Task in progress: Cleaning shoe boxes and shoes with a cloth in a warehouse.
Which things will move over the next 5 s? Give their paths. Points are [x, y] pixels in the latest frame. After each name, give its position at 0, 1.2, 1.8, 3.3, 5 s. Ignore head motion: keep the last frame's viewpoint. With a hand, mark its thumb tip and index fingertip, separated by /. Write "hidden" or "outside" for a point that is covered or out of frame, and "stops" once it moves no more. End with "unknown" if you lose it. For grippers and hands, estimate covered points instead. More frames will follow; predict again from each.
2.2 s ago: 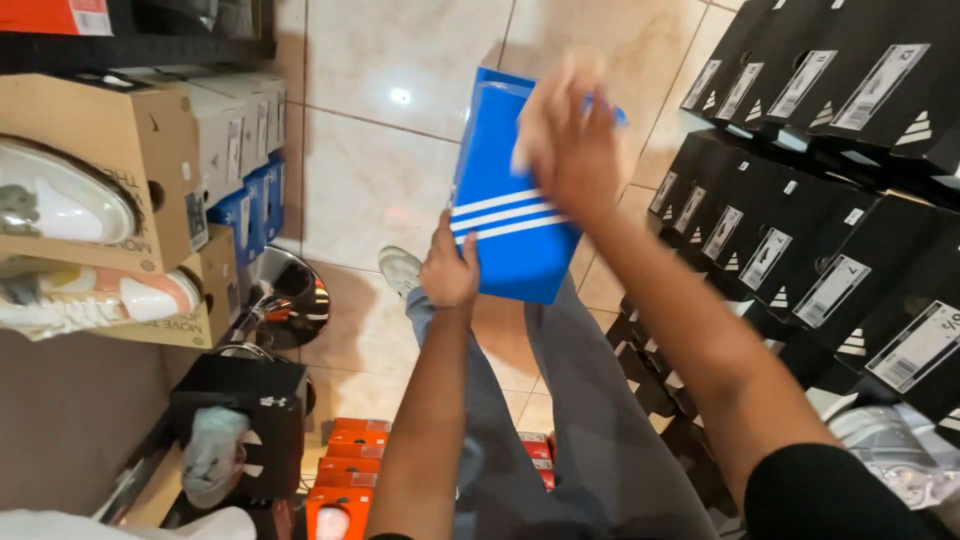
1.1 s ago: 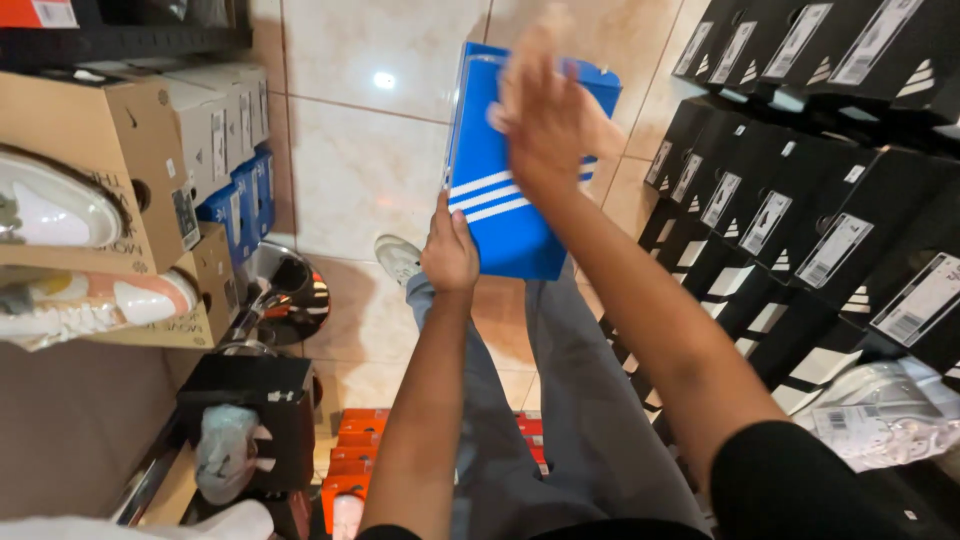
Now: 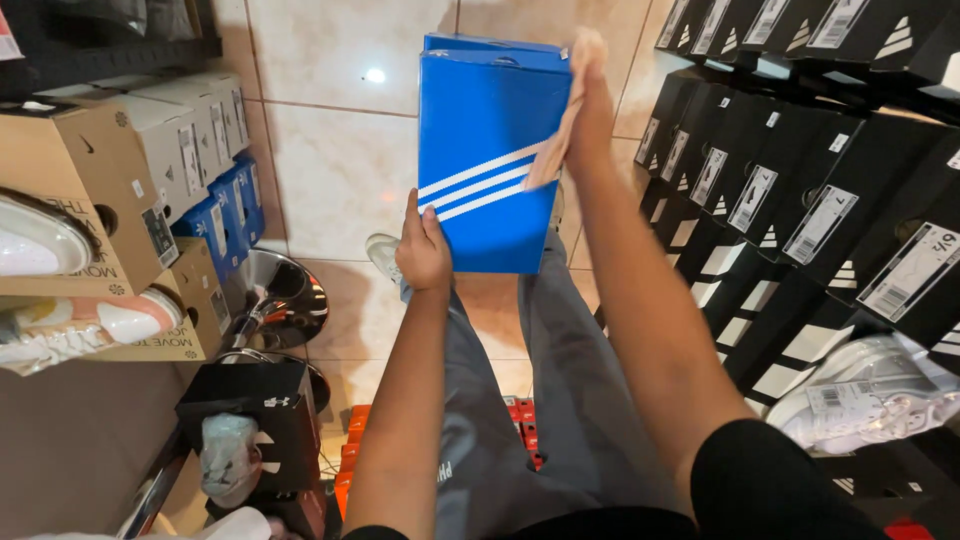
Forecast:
pale peach cloth: [570, 105] [477, 300] [457, 75] [700, 127] [394, 159]
blue shoe box with white stripes: [492, 162] [516, 146] [519, 137] [609, 108] [591, 87]
left hand: [429, 211]/[413, 190] [488, 323]/[480, 286] [432, 31]/[433, 17] [738, 187]/[751, 131] [374, 182]/[382, 197]
right hand: [592, 65]/[557, 71] [481, 333]/[476, 312] [523, 179]/[602, 123] [714, 233]/[715, 176] [572, 154]/[630, 85]

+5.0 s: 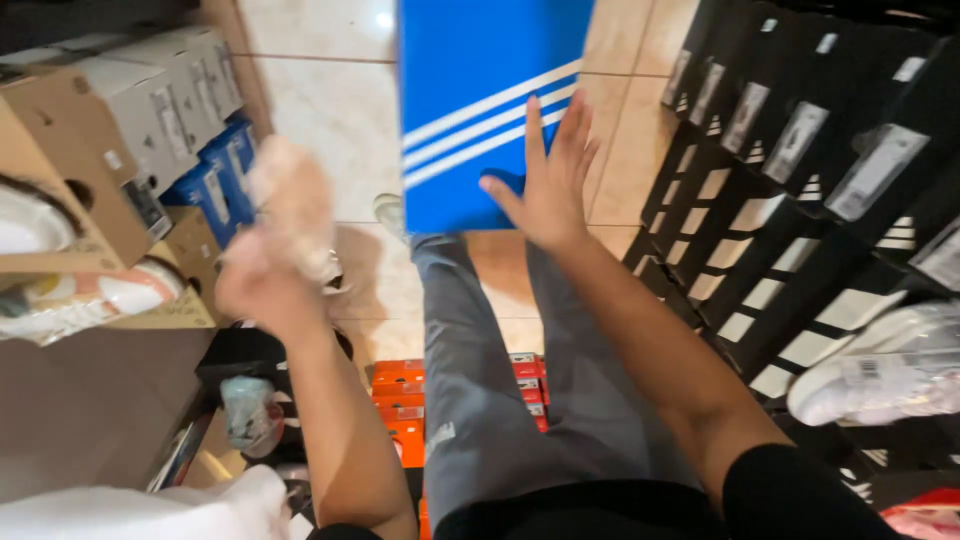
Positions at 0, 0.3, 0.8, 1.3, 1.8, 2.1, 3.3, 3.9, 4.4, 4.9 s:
pale peach cloth: [293, 207] [436, 216] [411, 232] [374, 236] outside outside outside outside outside outside
blue shoe box with white stripes: [492, 108] [487, 128] [468, 146] [480, 153] [648, 518] hidden outside outside outside outside
left hand: [275, 232]/[284, 246] [436, 165]/[405, 151] [415, 211]/[396, 212] [419, 205]/[391, 176] outside/[412, 440] unknown
right hand: [478, 180]/[529, 104] [477, 192]/[536, 119] [537, 147]/[579, 53] [550, 171]/[574, 135] outside unknown

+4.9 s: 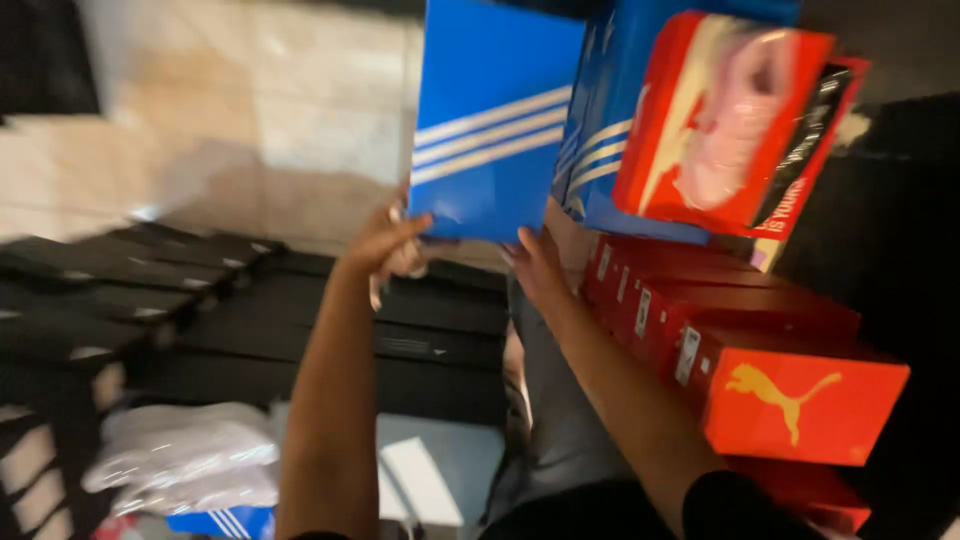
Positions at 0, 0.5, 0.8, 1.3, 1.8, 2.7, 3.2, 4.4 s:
pale peach cloth: [402, 261] [449, 203] [477, 187] [466, 200] [498, 256] outside outside [243, 508]
blue shoe box with white stripes: [490, 123] [498, 131] [517, 131] [503, 140] [453, 163] [453, 163] hidden hidden
blue shoe box with white stripes: [222, 522] [222, 522] [222, 522] [222, 522] [222, 522] [222, 522] [222, 522] [281, 459]
left hand: [452, 218]/[435, 186] [472, 171]/[458, 151] [487, 148]/[471, 136] [478, 153]/[450, 141] [491, 293]/[491, 284] outside outside [317, 495]/[331, 480]
right hand: [523, 221]/[525, 209] [531, 175]/[521, 171] [541, 152]/[524, 149] [526, 161]/[519, 157] [507, 330]/[513, 280] outside outside [259, 511]/[240, 514]

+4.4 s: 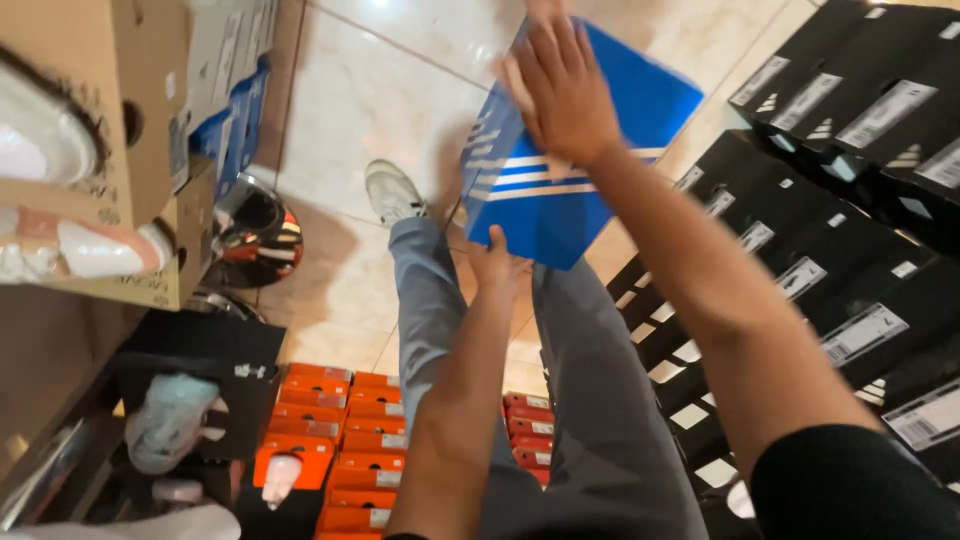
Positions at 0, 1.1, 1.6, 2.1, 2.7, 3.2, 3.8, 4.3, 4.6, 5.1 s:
pale peach cloth: [537, 75] [590, 78] [646, 102] [654, 141] [684, 177] [573, 276] [651, 229] [599, 136] [635, 177] [619, 173]
blue shoe box with white stripes: [578, 147] [590, 172] [580, 178] [592, 197] [600, 199] [570, 175] [584, 158] [602, 175] [603, 164] [583, 154]
left hand: [493, 222]/[487, 219] [503, 240]/[493, 238] [495, 248]/[475, 247] [502, 260]/[490, 229] [513, 260]/[494, 223] [514, 247]/[496, 210] [515, 232]/[491, 193] [515, 243]/[499, 205] [522, 242]/[501, 202] [509, 242]/[497, 199]
right hand: [513, 111]/[521, 60] [568, 65]/[569, 56] [643, 97]/[683, 71] [607, 191]/[643, 146] [730, 151]/[736, 123] [595, 225]/[581, 219] [655, 232]/[660, 226] [533, 188]/[551, 136] [584, 220]/[606, 172] [573, 217]/[598, 175]

